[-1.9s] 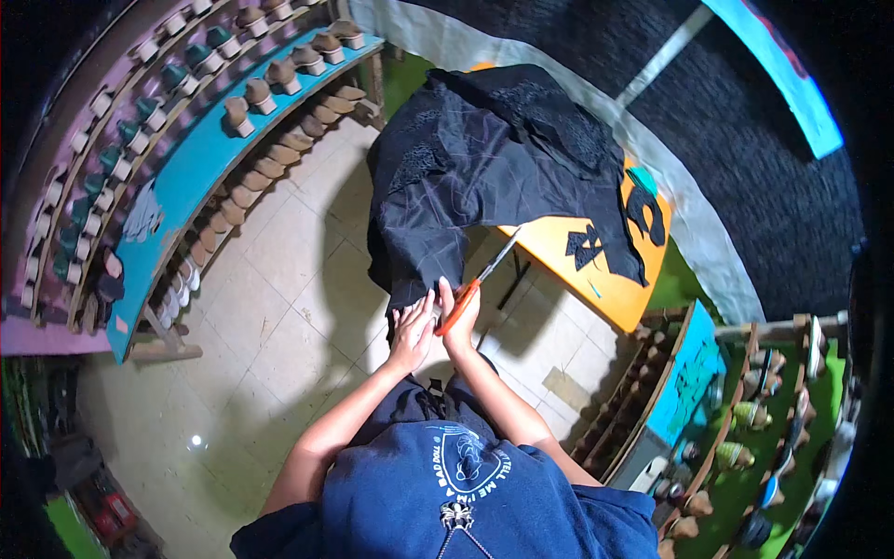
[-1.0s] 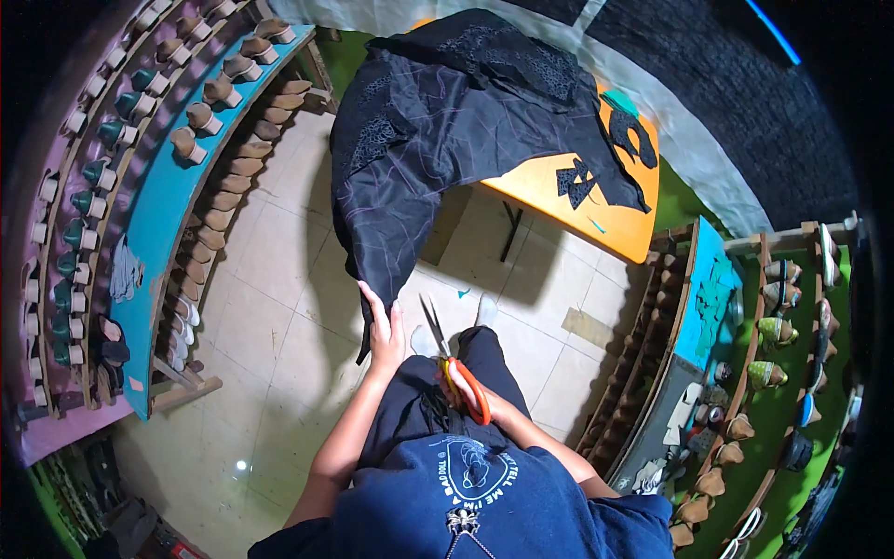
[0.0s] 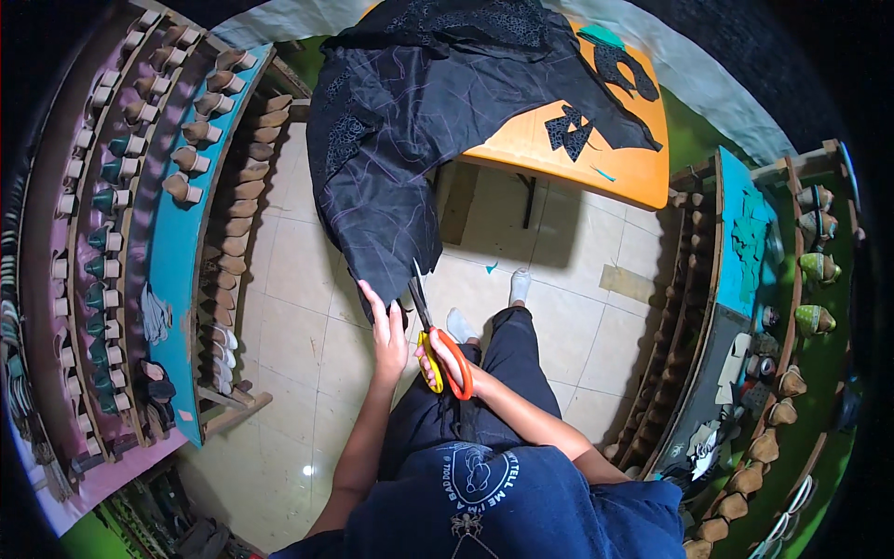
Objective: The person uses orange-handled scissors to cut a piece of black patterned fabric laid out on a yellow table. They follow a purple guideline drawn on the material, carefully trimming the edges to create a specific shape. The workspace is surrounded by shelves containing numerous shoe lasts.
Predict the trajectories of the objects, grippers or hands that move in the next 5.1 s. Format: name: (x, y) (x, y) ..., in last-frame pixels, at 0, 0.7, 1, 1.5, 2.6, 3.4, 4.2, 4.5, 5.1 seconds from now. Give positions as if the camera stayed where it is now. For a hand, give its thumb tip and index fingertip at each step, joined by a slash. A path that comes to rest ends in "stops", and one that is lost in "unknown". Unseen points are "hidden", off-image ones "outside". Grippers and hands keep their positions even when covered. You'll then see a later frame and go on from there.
orange-handled scissors: (430, 334) (420, 335) (421, 311) (449, 313) (484, 324) (422, 336) (415, 317) (418, 315) (413, 303)
left hand: (392, 304)/(364, 280) (384, 306)/(366, 279) (362, 301)/(345, 279) (354, 294)/(328, 280) (372, 282)/(344, 265) (382, 286)/(365, 268) (397, 291)/(392, 270) stops
right hand: (433, 330)/(419, 356) (419, 331)/(412, 361) (420, 311)/(413, 339) (447, 312)/(438, 338) (476, 333)/(477, 340) (425, 328)/(417, 364) (415, 316)/(410, 348) (418, 314)/(415, 349) (412, 303)/(409, 338)

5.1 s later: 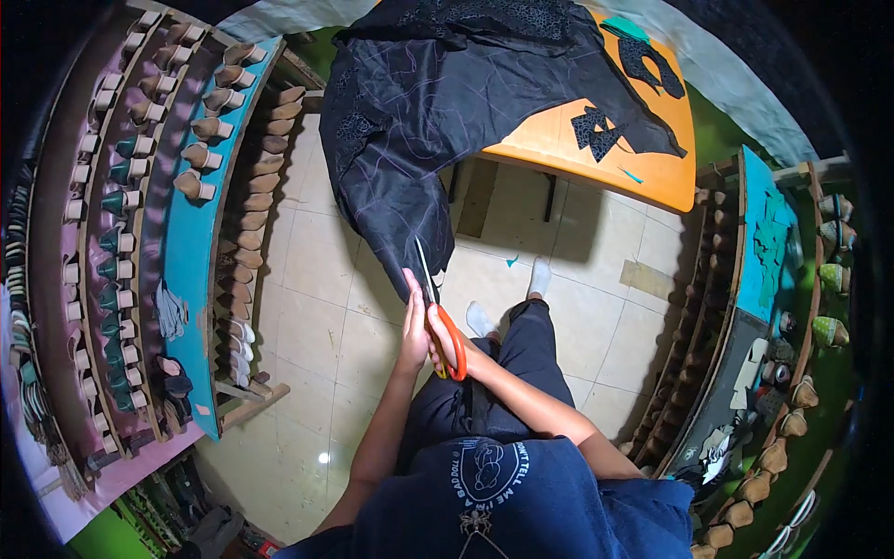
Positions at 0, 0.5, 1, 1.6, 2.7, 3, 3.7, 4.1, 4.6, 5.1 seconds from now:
orange-handled scissors: (434, 306) (434, 296) (435, 288) (432, 280) (431, 270) (431, 260) (433, 251) (433, 240) (432, 235) (432, 230)
right hand: (434, 306)/(430, 341) (435, 295)/(429, 331) (434, 286)/(424, 324) (429, 277)/(414, 311) (431, 267)/(417, 297) (432, 256)/(416, 281) (434, 246)/(418, 280) (434, 233)/(412, 244) (434, 228)/(411, 252) (431, 224)/(411, 238)

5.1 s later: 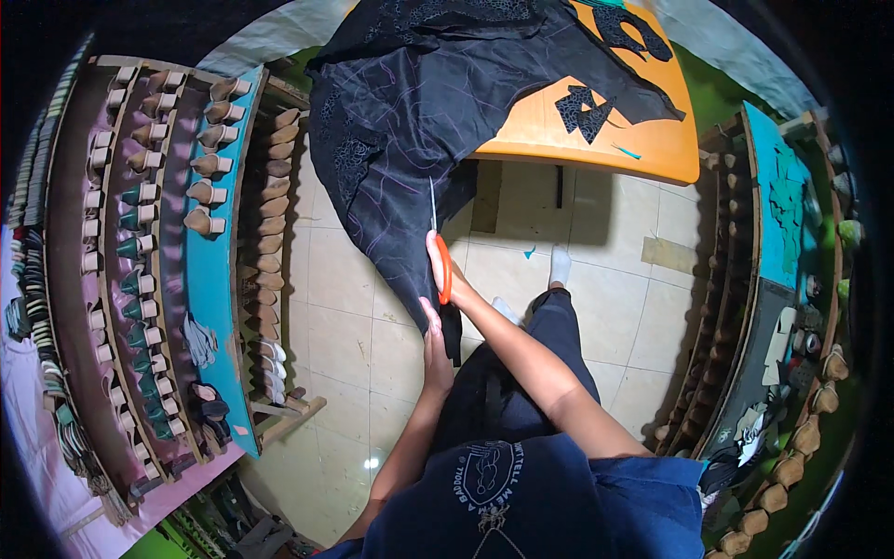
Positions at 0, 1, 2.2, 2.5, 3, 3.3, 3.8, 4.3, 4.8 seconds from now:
orange-handled scissors: (436, 236) (485, 166) (465, 133) (456, 134) (461, 139) (461, 139) (453, 137) (456, 138) (448, 137)
left hand: (434, 323)/(423, 299) (375, 301)/(359, 285) (419, 212)/(413, 214) (414, 213)/(408, 218) unknown
right hand: (432, 231)/(417, 246) (490, 192)/(514, 145) (471, 134)/(488, 135) (464, 131)/(484, 132) (456, 135)/(483, 140) (461, 139)/(481, 140) (464, 138)/(480, 129) (467, 137)/(480, 130) (461, 135)/(470, 128)

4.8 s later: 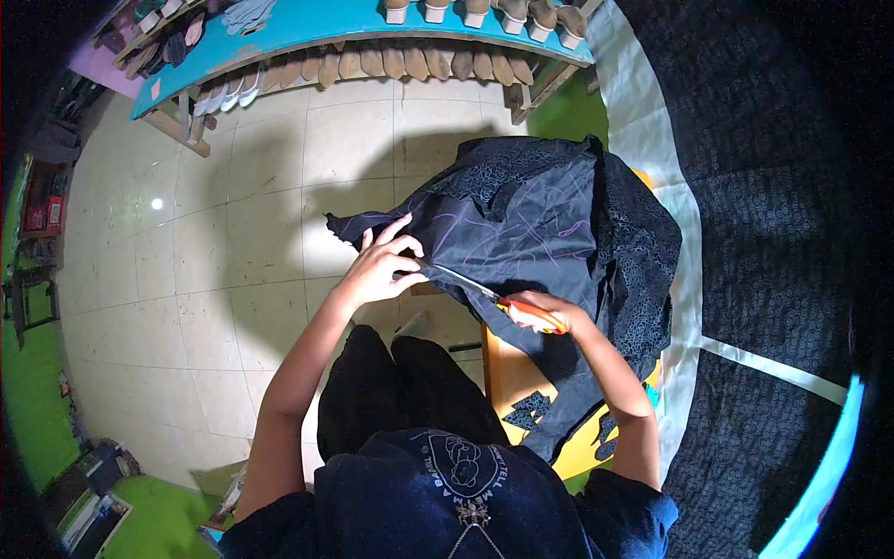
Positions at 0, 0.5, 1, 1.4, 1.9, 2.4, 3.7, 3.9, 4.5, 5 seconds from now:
orange-handled scissors: (503, 300) (499, 294) (498, 297) (499, 312) (520, 343) (543, 383) (534, 464) (523, 454) (520, 455) (514, 457)
large black patterned fabric: (539, 238) (540, 239) (539, 241) (539, 240) (575, 262) stops
smaller black fabric piece with purple lines: hidden hidden hidden hidden (402, 310) (510, 336) (565, 398) (537, 386) stops
left hand: (420, 282)/(412, 276) (419, 280)/(412, 274) (420, 274)/(415, 268) (421, 274)/(418, 268) (467, 301)/(463, 292) (556, 331)/(547, 338) (607, 376)/(608, 368) (556, 356)/(577, 337) (544, 354)/(570, 336) (547, 371)/(574, 352)
right hand: (506, 316)/(513, 321) (502, 312)/(513, 314) (496, 306)/(514, 318) (507, 320)/(502, 328) (518, 355)/(508, 361) (538, 395)/(514, 378) (522, 463)/(514, 469) (512, 452)/(509, 461) (505, 460)/(515, 468) (498, 457)/(506, 465)

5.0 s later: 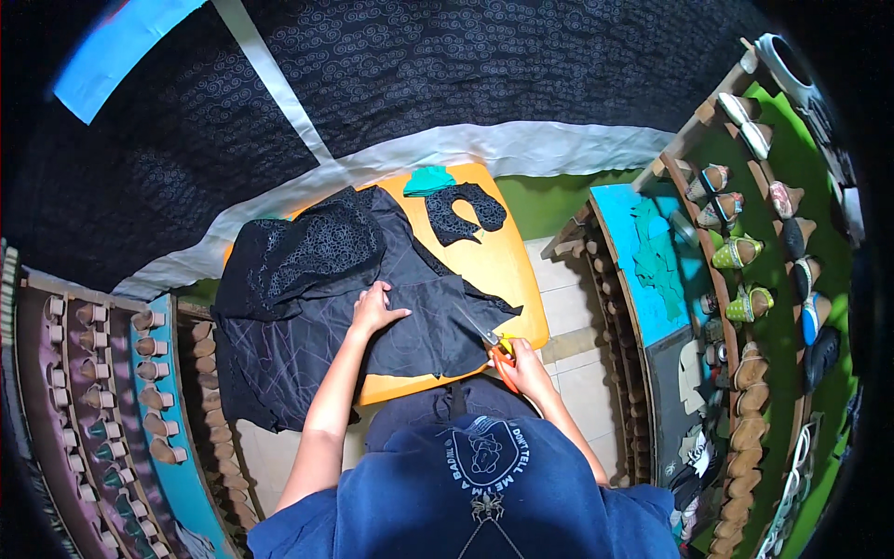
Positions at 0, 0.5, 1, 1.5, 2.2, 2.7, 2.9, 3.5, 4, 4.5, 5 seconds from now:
orange-handled scissors: (494, 342) (487, 346) (494, 341) (478, 324) (447, 260) (473, 280) (470, 285) (469, 277) (474, 278) (473, 281) (469, 291)
smaller black fabric piece with purple lines: (426, 328) (422, 334) (422, 330) (389, 287) (394, 316) (341, 303) (341, 301) (343, 289) stops
left hand: (406, 317)/(386, 289) (424, 317)/(422, 282) (434, 300)/(446, 275) (393, 285)/(397, 239) (402, 302)/(417, 287) (340, 283)/(354, 257) (341, 280)/(355, 253) (340, 274)/(356, 240) (347, 272)/(365, 236) (348, 271)/(363, 236) (343, 275)/(358, 240)
right hand: (490, 364)/(507, 346) (477, 368)/(496, 348) (486, 363)/(503, 344) (470, 349)/(476, 332) (427, 287)/(442, 255) (476, 304)/(480, 297) (470, 308)/(480, 297) (468, 302)/(482, 288) (472, 303)/(481, 289) (470, 306)/(486, 292) (464, 315)/(482, 303)

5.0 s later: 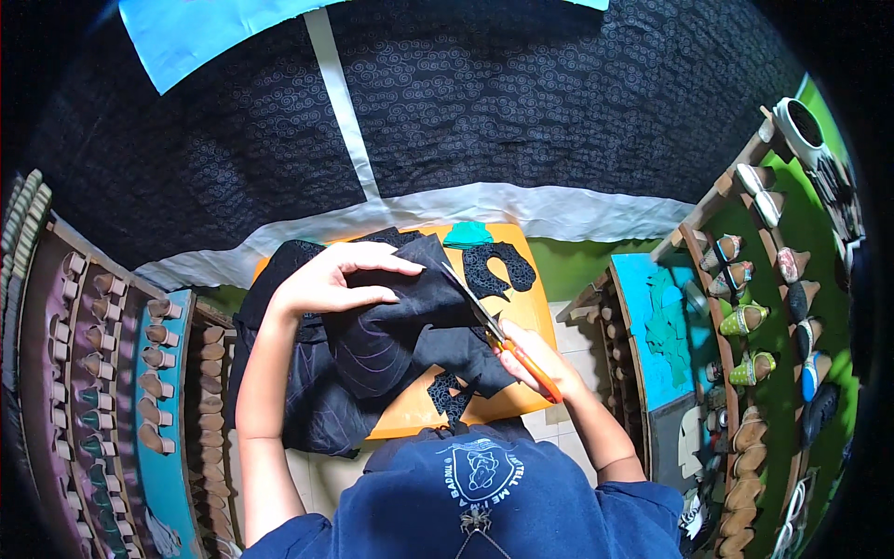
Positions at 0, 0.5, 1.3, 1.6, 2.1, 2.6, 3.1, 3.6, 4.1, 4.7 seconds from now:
orange-handled scissors: (499, 337) (500, 342) (497, 347) (497, 349) (495, 353) (491, 352) (487, 354) (485, 357) (487, 358) (498, 346)
smaller black fabric piece with purple lines: (393, 317) (391, 318) (395, 324) (393, 327) (390, 337) (388, 339) (386, 345) (383, 352) (385, 356) (429, 360)
left hand: (392, 303)/(411, 273) (390, 305)/(413, 277) (399, 316)/(424, 290) (399, 317)/(425, 289) (402, 326)/(431, 302) (403, 326)/(433, 303) (405, 338)/(437, 312) (404, 346)/(438, 321) (409, 349)/(442, 325) (400, 335)/(394, 305)
right hand: (492, 358)/(508, 349) (491, 363)/(507, 355) (491, 368)/(505, 361) (490, 369)/(509, 365) (488, 374)/(500, 363) (486, 374)/(500, 371) (481, 376)/(494, 372) (478, 376)/(491, 373) (481, 377)/(498, 377) (498, 353)/(495, 370)

